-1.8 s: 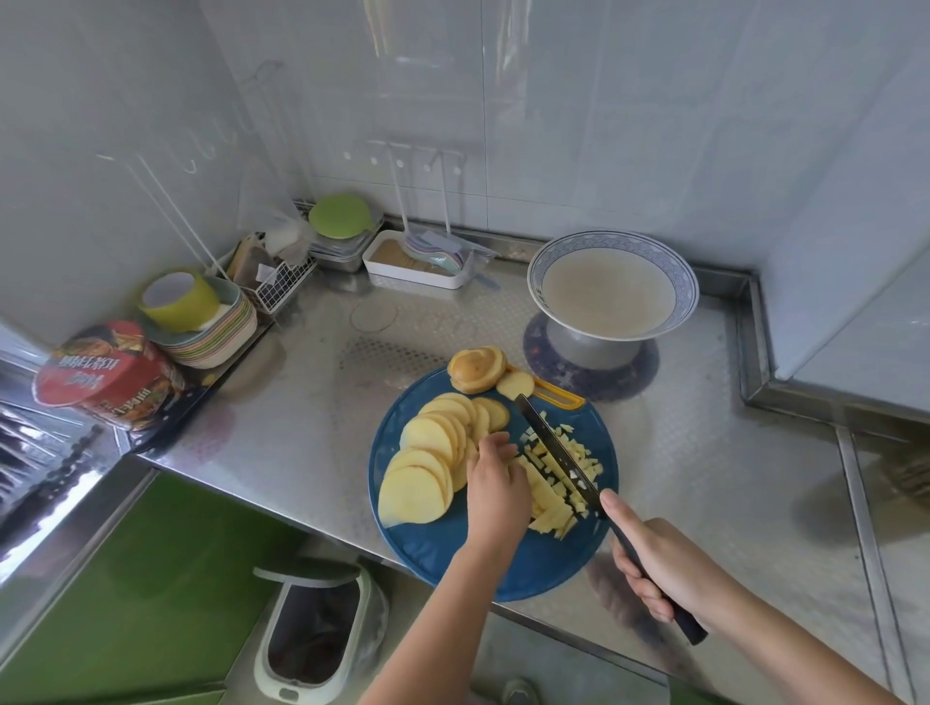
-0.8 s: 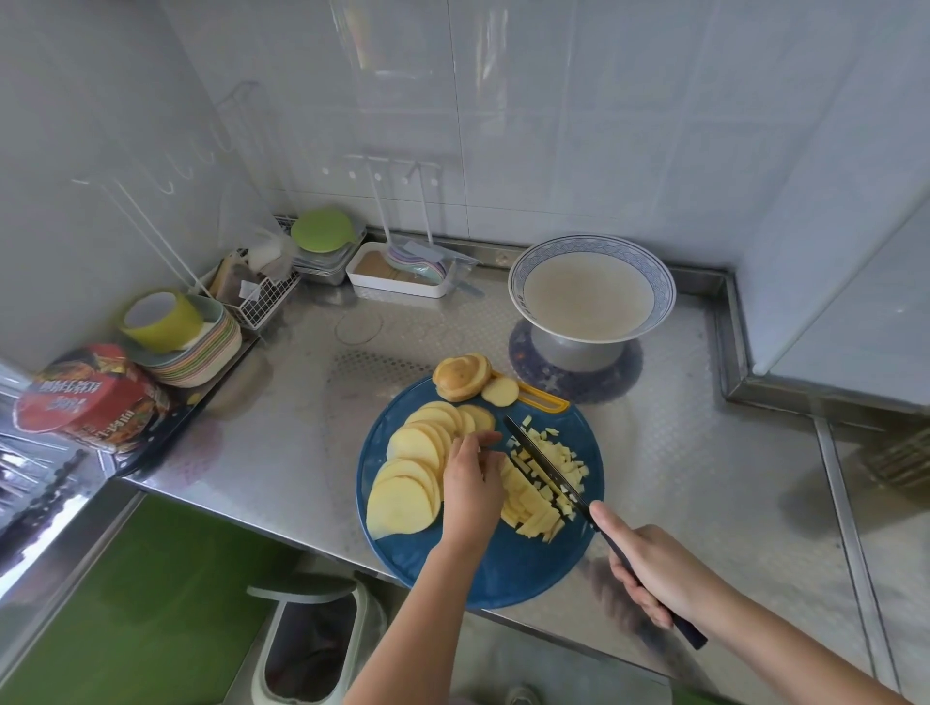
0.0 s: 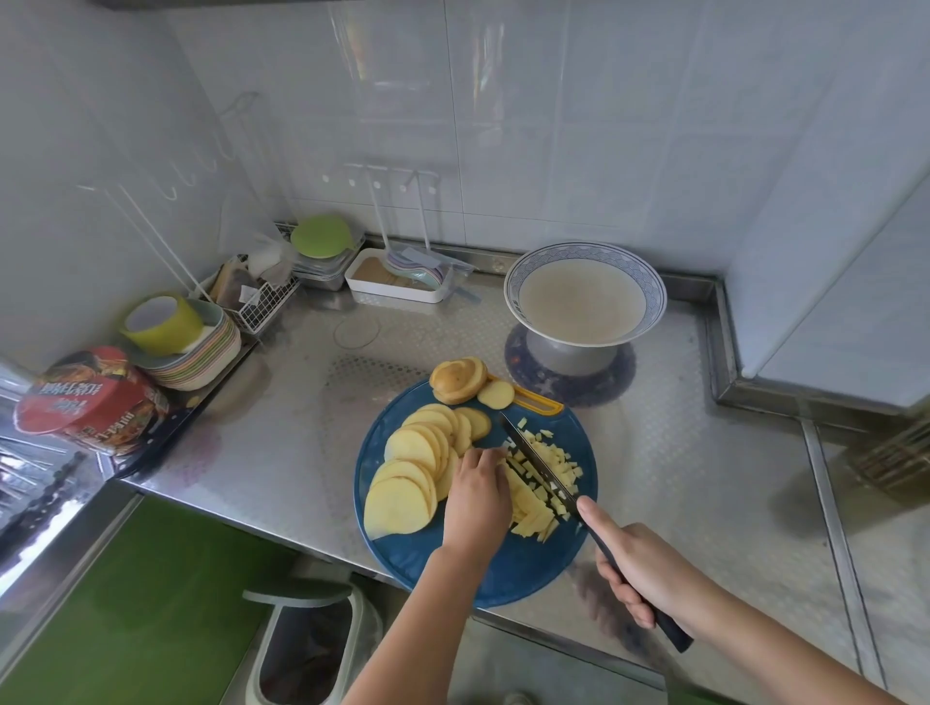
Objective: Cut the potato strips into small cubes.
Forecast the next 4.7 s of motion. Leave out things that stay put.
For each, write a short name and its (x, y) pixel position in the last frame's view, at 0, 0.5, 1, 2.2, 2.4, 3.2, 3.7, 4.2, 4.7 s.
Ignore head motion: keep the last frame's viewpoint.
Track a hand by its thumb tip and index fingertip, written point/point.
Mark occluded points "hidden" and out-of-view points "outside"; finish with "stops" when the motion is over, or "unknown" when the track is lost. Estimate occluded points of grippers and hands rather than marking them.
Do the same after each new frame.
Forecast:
black kitchen knife: (580, 515) (570, 528) (572, 529) (565, 524) (565, 522) (557, 524) (562, 525) (555, 522) (562, 520)
left hand: (500, 459)/(503, 444) (515, 490)/(491, 462) (532, 500)/(490, 462) (533, 498)/(489, 471) (533, 499)/(489, 474) (534, 499)/(493, 475) (556, 536)/(491, 472) stops
right hand: (574, 503)/(621, 584) (564, 511)/(616, 590) (564, 511)/(620, 585) (550, 498)/(603, 570) (549, 498)/(605, 565) (548, 507)/(599, 569) (555, 503)/(601, 573) (545, 501)/(592, 573) (556, 500)/(598, 571)

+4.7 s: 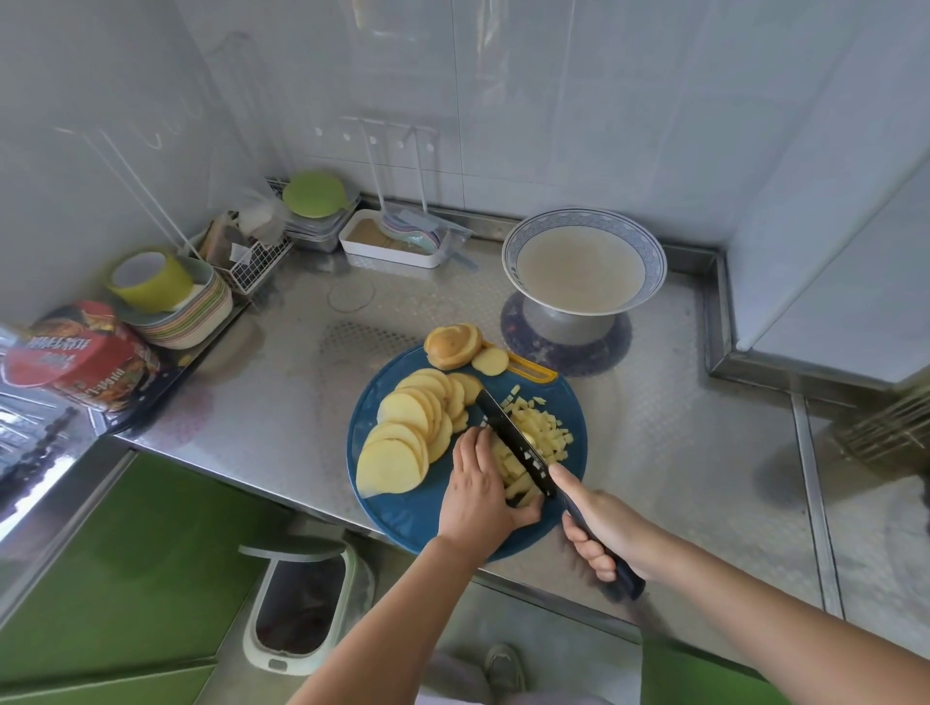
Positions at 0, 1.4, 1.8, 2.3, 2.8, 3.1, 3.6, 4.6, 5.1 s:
right hand: (546, 464)/(583, 532) (546, 472)/(588, 547) (538, 466)/(584, 536) (537, 459)/(585, 526) (530, 461)/(579, 528) (529, 463)/(576, 526) (526, 467)/(574, 533) (529, 480)/(571, 542) (537, 478)/(578, 544)

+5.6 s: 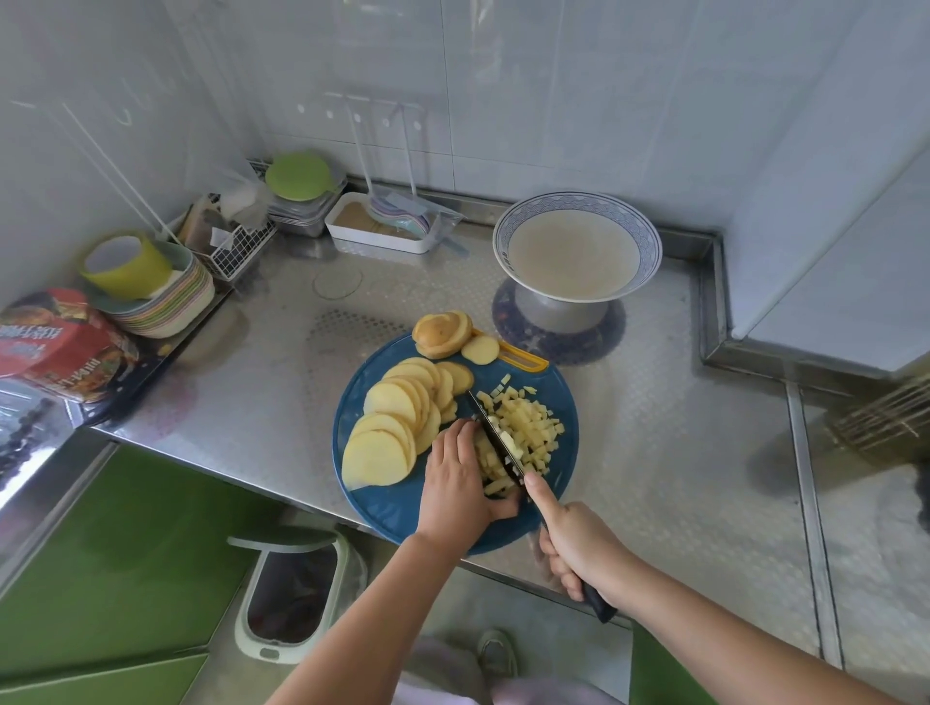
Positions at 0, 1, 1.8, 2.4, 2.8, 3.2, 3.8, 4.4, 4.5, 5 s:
black kitchen knife: (530, 491) (528, 478) (528, 480) (540, 478) (521, 498) (527, 498) (526, 494) (519, 505) stops
left hand: (518, 493)/(473, 429) (520, 488)/(473, 427) (523, 497)/(474, 429) (521, 488)/(473, 407) (501, 485)/(468, 415) (498, 474)/(467, 424) (475, 437)/(467, 429) (476, 441)/(466, 439) stops
right hand: (525, 474)/(562, 540) (522, 455)/(555, 526) (527, 458)/(556, 529) (537, 458)/(568, 538) (516, 478)/(545, 552) (522, 472)/(544, 548) (522, 473)/(545, 554) (513, 476)/(542, 551) (511, 473)/(542, 553) (506, 472)/(530, 557)

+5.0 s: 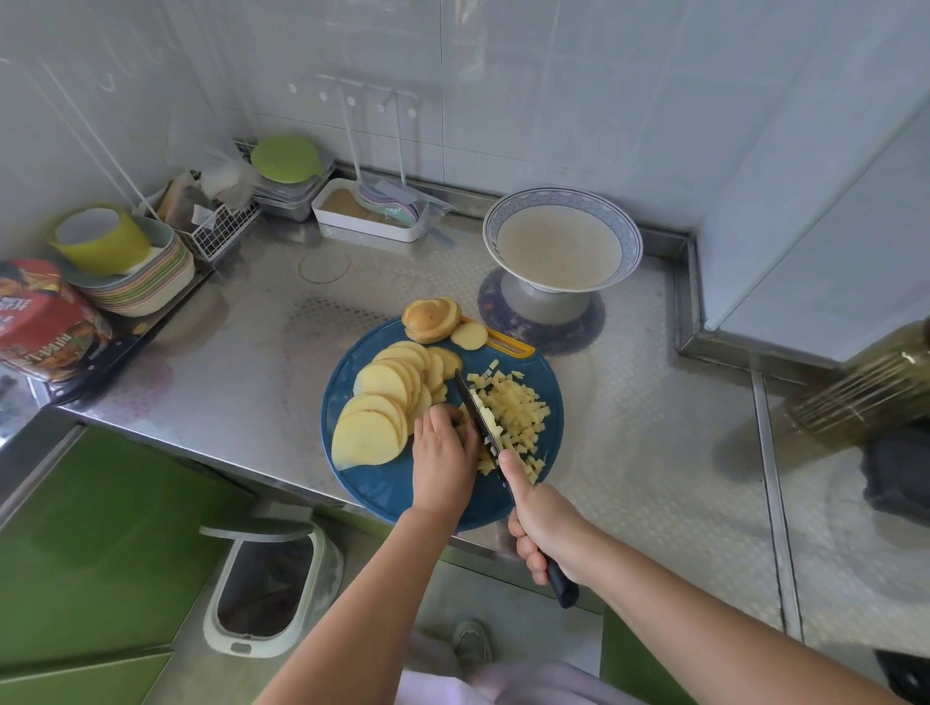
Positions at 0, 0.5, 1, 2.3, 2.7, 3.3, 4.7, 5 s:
left hand: (467, 423)/(456, 424) (468, 423)/(458, 425) (467, 424)/(456, 425) (453, 420)/(450, 416) (455, 422)/(452, 425) (452, 423)/(451, 427) (438, 427)/(450, 409) (447, 432)/(444, 419)
right hand: (499, 449)/(522, 528) (493, 452)/(519, 526) (503, 444)/(526, 512) (494, 457)/(514, 534) (489, 452)/(512, 531) (485, 456)/(502, 538) (499, 456)/(512, 529) (500, 453)/(515, 527)

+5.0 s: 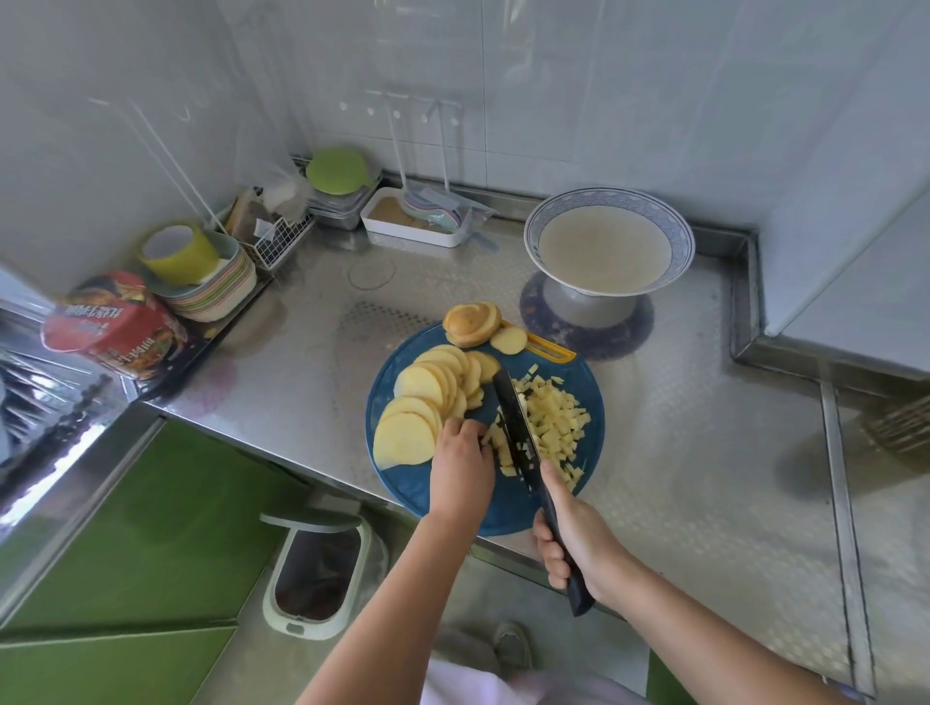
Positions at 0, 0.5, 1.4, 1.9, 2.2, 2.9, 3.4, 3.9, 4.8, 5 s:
black kitchen knife: (535, 483) (555, 491) (575, 523) (574, 516) (577, 478) (591, 433) (592, 442) (623, 435) (602, 423) (602, 433)
left hand: (484, 437)/(482, 423) (473, 456)/(468, 466) (473, 474)/(470, 485) (479, 492)/(472, 507) (494, 469)/(493, 478) (557, 469)/(604, 390) (543, 464)/(593, 397) (497, 458)/(539, 393) (525, 456)/(573, 367) (516, 466)/(564, 372)
right hand: (536, 460)/(550, 535) (551, 465)/(597, 538) (563, 493)/(626, 561) (564, 496)/(626, 553) (570, 454)/(627, 513) (599, 430)/(606, 410) (603, 435)/(613, 420) (639, 436)/(650, 428) (585, 442)/(621, 444) (590, 456)/(625, 453)

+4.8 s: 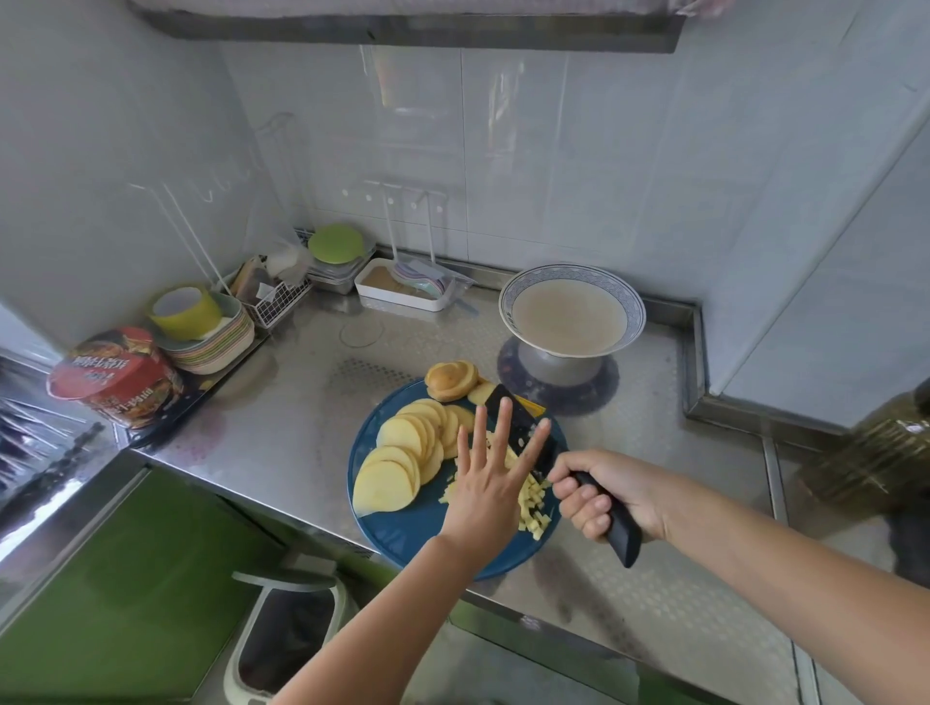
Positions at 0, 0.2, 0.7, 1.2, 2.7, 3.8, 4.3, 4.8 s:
black kitchen knife: (558, 467) (557, 474) (577, 470) (544, 527) (520, 500) (527, 506) (517, 524) (500, 536)
stack of large potato slices: (385, 481) (385, 481) (385, 481) (389, 469) (400, 451) (419, 487) (425, 501) (419, 508)
left hand: (495, 501)/(536, 418) (487, 512)/(529, 422) (483, 457)/(484, 452) (429, 471)/(396, 409) (429, 479)/(415, 417) (454, 515)/(428, 448) (458, 528)/(423, 464) (436, 518)/(416, 460)
right hand: (545, 484)/(573, 484) (547, 495)/(576, 492) (577, 500)/(606, 500) (560, 566)/(582, 562) (524, 542)/(550, 548) (530, 546)/(555, 554) (529, 566)/(550, 567) (508, 577)/(526, 583)

